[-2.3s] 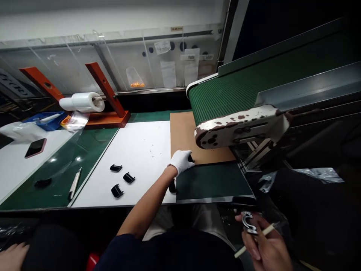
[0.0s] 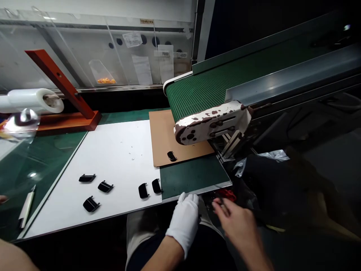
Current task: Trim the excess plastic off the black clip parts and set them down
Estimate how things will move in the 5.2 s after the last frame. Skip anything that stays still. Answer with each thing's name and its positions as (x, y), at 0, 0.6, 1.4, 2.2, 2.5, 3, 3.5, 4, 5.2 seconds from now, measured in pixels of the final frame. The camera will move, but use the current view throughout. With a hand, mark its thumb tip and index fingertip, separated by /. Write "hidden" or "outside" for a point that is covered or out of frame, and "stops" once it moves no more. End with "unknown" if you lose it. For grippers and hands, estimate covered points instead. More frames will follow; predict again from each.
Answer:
black plastic clip: (184, 224) (184, 214) (184, 224) (181, 218) (181, 223) (182, 224) (183, 222) (181, 217) (181, 218)
cream-handled trimming knife: (222, 203) hidden hidden hidden hidden (232, 210) (231, 207) hidden hidden
left hand: (196, 211)/(201, 201) (207, 230)/(192, 188) (207, 239)/(187, 189) (204, 232)/(185, 186) (203, 236)/(185, 188) (202, 232)/(185, 190) (201, 230)/(186, 191) (201, 223)/(185, 186) (205, 228)/(186, 188)
right hand: (218, 202)/(216, 205) (213, 215)/(211, 219) (186, 257)/(198, 214) (183, 252)/(200, 212) (182, 259)/(198, 214) (186, 256)/(199, 214) (188, 252)/(201, 217) (187, 249)/(203, 214) (200, 245)/(203, 217)

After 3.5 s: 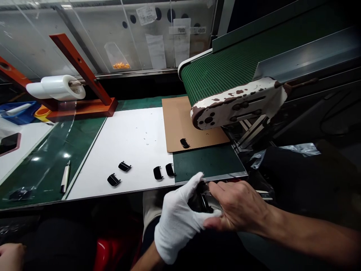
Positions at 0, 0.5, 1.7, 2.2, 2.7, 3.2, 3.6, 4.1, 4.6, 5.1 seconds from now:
black plastic clip: (184, 143) (184, 143) (184, 143) (184, 143) (184, 142) (186, 148) (199, 184) (204, 192) stops
black plastic clip: (201, 199) (200, 194) (200, 195) (158, 154) stops
cream-handled trimming knife: (251, 192) hidden hidden (219, 215) (217, 207) (227, 189) hidden hidden hidden hidden
left hand: (216, 210)/(201, 174) (217, 204)/(201, 168) (220, 209)/(202, 170) (164, 155)/(160, 149) (187, 150)/(182, 134) (195, 158)/(184, 134) (217, 204)/(193, 158) (221, 208)/(200, 162) (219, 206)/(201, 170) (219, 208)/(199, 172)
right hand: (204, 226)/(215, 199) (204, 223)/(218, 196) (218, 221)/(219, 199) (221, 195)/(211, 202) (219, 194)/(208, 200) (226, 184)/(219, 188) (204, 208)/(216, 189) (203, 215)/(215, 192) (203, 213)/(214, 193) (204, 216)/(214, 196)

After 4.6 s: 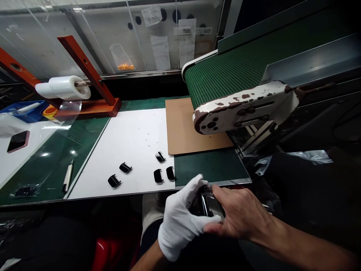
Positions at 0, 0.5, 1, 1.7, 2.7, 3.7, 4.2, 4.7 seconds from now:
black plastic clip: (203, 203) (202, 203) (201, 201) (202, 207) (174, 199) (181, 208) (170, 222) (164, 214)
cream-handled trimming knife: hidden hidden (246, 205) (250, 209) (199, 152) (198, 144) stops
left hand: (219, 219)/(202, 177) (219, 220)/(200, 179) (218, 218)/(197, 177) (220, 224)/(203, 179) (195, 209)/(178, 173) (198, 211)/(189, 181) (179, 233)/(173, 200) (172, 220)/(167, 199)
right hand: (202, 226)/(215, 202) (203, 230)/(215, 205) (205, 228)/(216, 211) (203, 234)/(215, 206) (199, 156)/(197, 151) (195, 211)/(192, 213) (240, 200)/(248, 200) (242, 192)/(240, 188)

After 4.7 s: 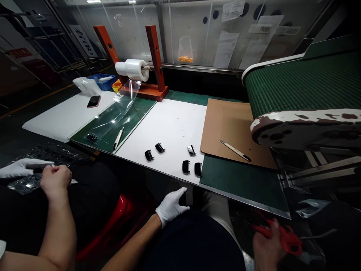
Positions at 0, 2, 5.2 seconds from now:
black plastic clip: (183, 199) (177, 196) (145, 143)
black plastic clip: (186, 166) (186, 166) (175, 183)
red-handled screwdriver: (272, 234) (229, 241) (231, 233)
left hand: (188, 209)/(188, 189) (186, 203)/(180, 183) (180, 192)/(182, 168)
right hand: (275, 221)/(271, 215) (227, 249)/(227, 253) (226, 238)/(225, 239)

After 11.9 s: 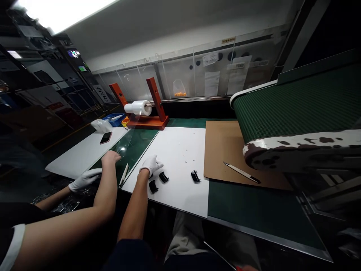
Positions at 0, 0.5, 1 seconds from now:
black plastic clip: (195, 177) (195, 175) (195, 188)

